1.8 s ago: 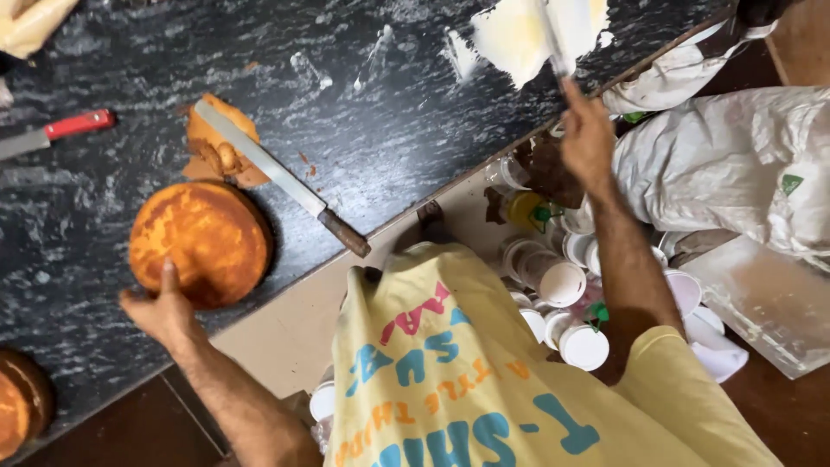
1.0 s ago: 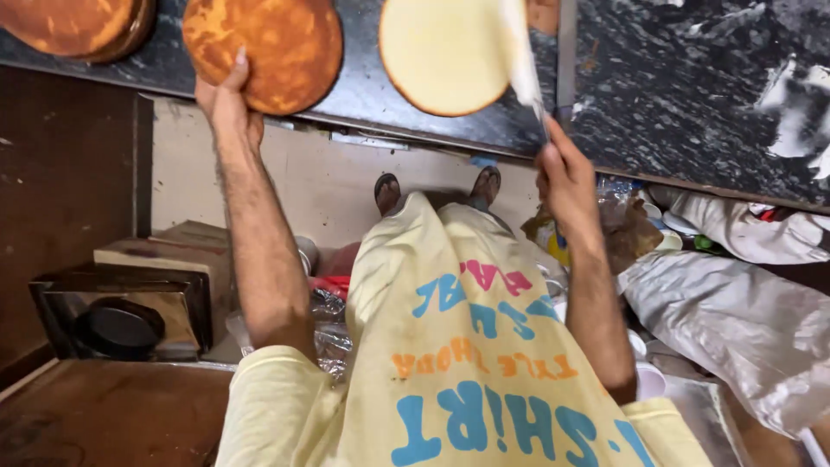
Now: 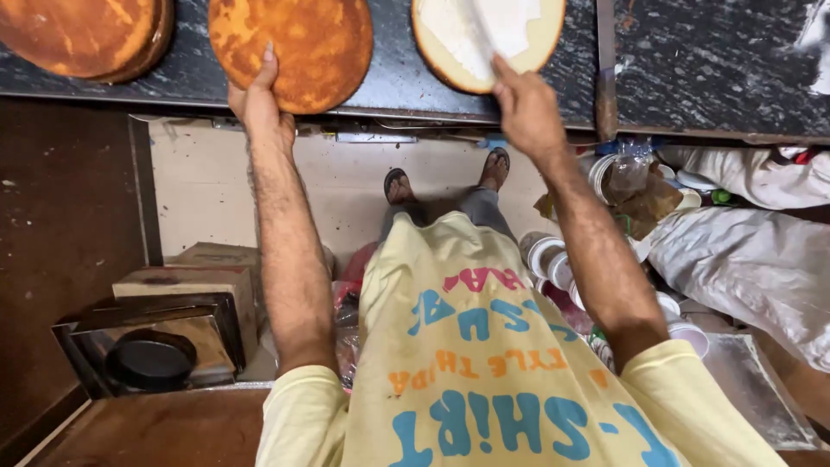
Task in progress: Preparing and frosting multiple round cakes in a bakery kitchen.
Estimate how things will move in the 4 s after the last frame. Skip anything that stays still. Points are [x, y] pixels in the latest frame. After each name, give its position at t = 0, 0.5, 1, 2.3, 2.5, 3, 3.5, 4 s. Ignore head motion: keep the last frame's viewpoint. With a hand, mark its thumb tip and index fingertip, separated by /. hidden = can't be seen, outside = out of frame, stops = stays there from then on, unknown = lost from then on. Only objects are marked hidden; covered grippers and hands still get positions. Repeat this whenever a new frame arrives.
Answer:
browned round top cake layer: [290, 42] [291, 31] [292, 41] [280, 48] [233, 14] [470, 44] [466, 27] [464, 7]
blue-handled frosting spatula: [482, 29] [587, 21] [540, 108] [758, 7] [748, 12] [723, 57] stops
left hand: [269, 53]/[247, 40] [273, 45]/[249, 32] [270, 46]/[248, 34] [256, 59]/[218, 30] [237, 20]/outside [428, 79]/[405, 33] [418, 73]/[383, 47] [459, 66]/[378, 32]
right hand: [505, 90]/[506, 61] [578, 73]/[585, 39] [578, 176]/[576, 147] [706, 98]/[729, 72] [687, 88]/[722, 63] [528, 31]/outside [517, 9]/outside [469, 51]/outside

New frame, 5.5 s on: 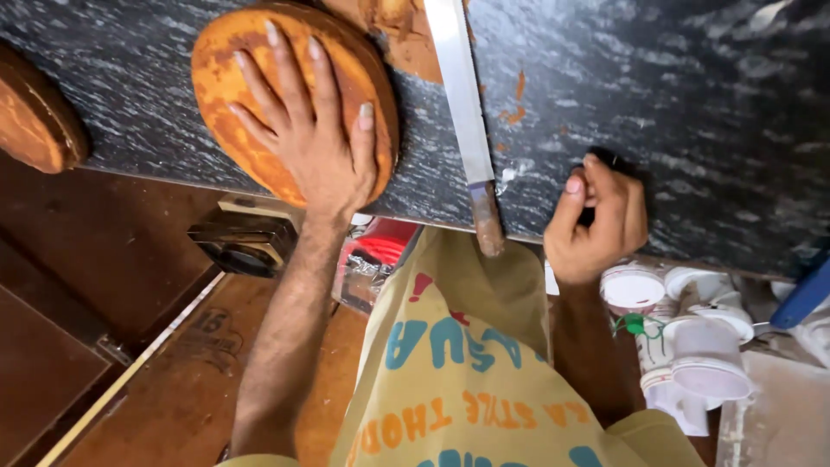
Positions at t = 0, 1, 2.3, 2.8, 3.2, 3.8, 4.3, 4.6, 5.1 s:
browned round top cake layer: [290, 106] [241, 102] [258, 134] [223, 190] [272, 144] [293, 132] [202, 166] [175, 145] [151, 143]
long wooden-handled knife: [464, 110] [363, 67] [339, 114] [339, 114] [541, 167] [598, 83] [441, 25] stops
left hand: [366, 101]/[313, 40] [301, 55]/[263, 10] [242, 224]/[226, 204] [230, 218]/[203, 198] [352, 135]/[344, 122] [388, 188]/[313, 139] [239, 185]/[183, 159] [190, 185]/[146, 153] [182, 240]/[163, 218]
right hand: [575, 172]/[586, 156] [382, 142]/[374, 100] [263, 141]/[281, 100] [372, 176]/[384, 159] [545, 197]/[576, 176] [577, 191]/[604, 166] [228, 191]/[181, 131] [184, 161]/[148, 99] unknown

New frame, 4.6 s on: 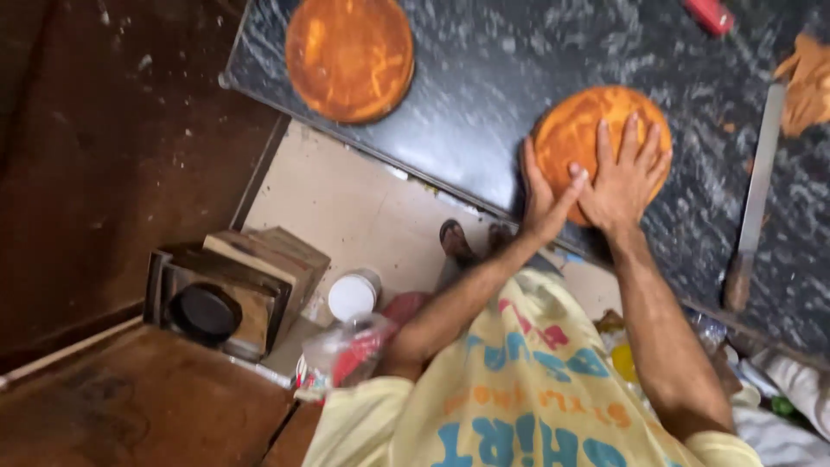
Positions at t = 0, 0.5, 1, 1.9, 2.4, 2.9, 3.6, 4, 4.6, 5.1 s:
browned round top cake layer: [602, 153] [576, 142] stops
long red-handled knife: [707, 13] [707, 13] [707, 13] [707, 13] [707, 13] [707, 13] [630, 76] outside outside hidden
off-white wiping cloth: hidden outside outside [295, 299] [255, 301] [451, 208] [475, 134] [555, 78] [587, 110] hidden
left hand: [583, 180]/[527, 142] [443, 217]/[434, 191] [395, 230]/[385, 218] [322, 259]/[336, 215] [274, 292]/[313, 242] [443, 214]/[441, 191] [433, 148]/[443, 140] [489, 104]/[481, 92] [599, 156]/[574, 132] [505, 141]/[507, 97]

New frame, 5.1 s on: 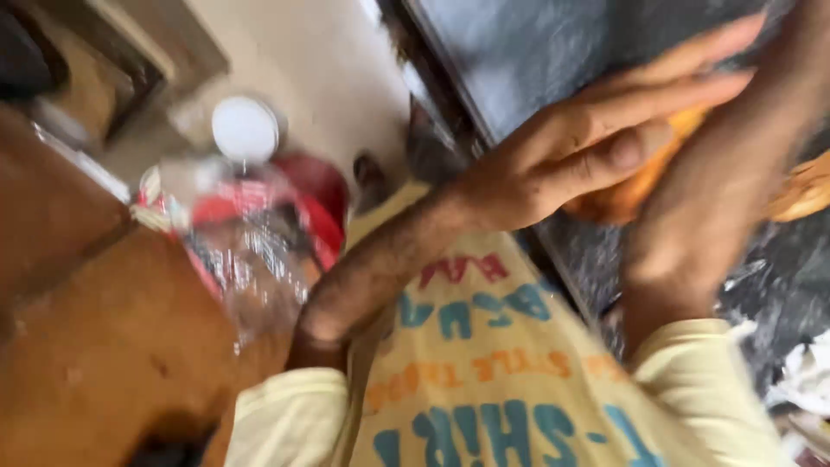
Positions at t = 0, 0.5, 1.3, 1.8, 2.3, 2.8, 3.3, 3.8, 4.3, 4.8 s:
gold cake board with rounded corners: hidden hidden hidden hidden hidden [472, 206] [424, 193] [404, 182] [414, 189] [419, 190]
left hand: [617, 156]/[654, 84] [292, 159]/[296, 140] [431, 207]/[431, 202] [442, 208]/[438, 200] [500, 175]/[500, 174] [446, 226]/[450, 220] [418, 221]/[416, 218] [405, 202]/[405, 194] [407, 209]/[394, 183] [407, 212]/[408, 192]
right hand: [485, 146]/[522, 90] [444, 203]/[453, 188] [545, 150]/[561, 146] [504, 164]/[511, 160] [522, 185]/[541, 167] [559, 166]/[577, 151] [583, 178]/[600, 179] [533, 214]/[554, 210] [527, 188]/[548, 185] [508, 186]/[533, 184]

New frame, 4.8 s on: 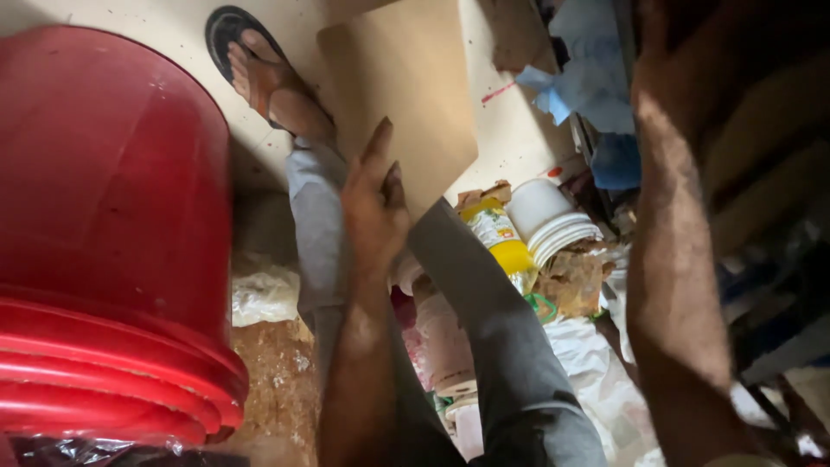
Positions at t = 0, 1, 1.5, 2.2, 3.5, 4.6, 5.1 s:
gold cake board with rounded corners: [405, 101] [298, 101] [342, 142] hidden hidden hidden hidden
gold cake board with rounded corners: hidden [425, 152] [497, 136] hidden hidden hidden hidden
left hand: [387, 173]/[374, 120] [357, 239]/[356, 196] [414, 243]/[412, 222] unknown
right hand: [649, 12]/outside [438, 246]/[437, 206] [491, 240]/[570, 178] unknown

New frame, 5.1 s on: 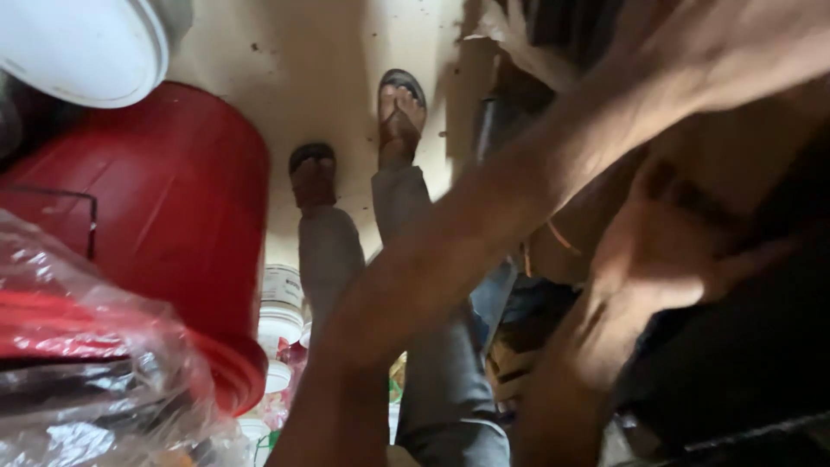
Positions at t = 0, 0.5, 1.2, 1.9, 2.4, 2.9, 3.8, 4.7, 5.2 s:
blue-handled frosting spatula: hidden hidden hidden hidden hidden hidden outside [796, 387] [804, 373]
stack of brown-backed cake boards: [726, 149] [728, 157] [580, 168] outside outside hidden hidden hidden hidden
gold cake board with sharp corners: hidden hidden hidden hidden outside [708, 201] hidden outside outside
right hand: [804, 249]/[785, 159] [743, 255]/[749, 178] [612, 318]/[604, 258] outside outside [645, 318]/[654, 304] unknown

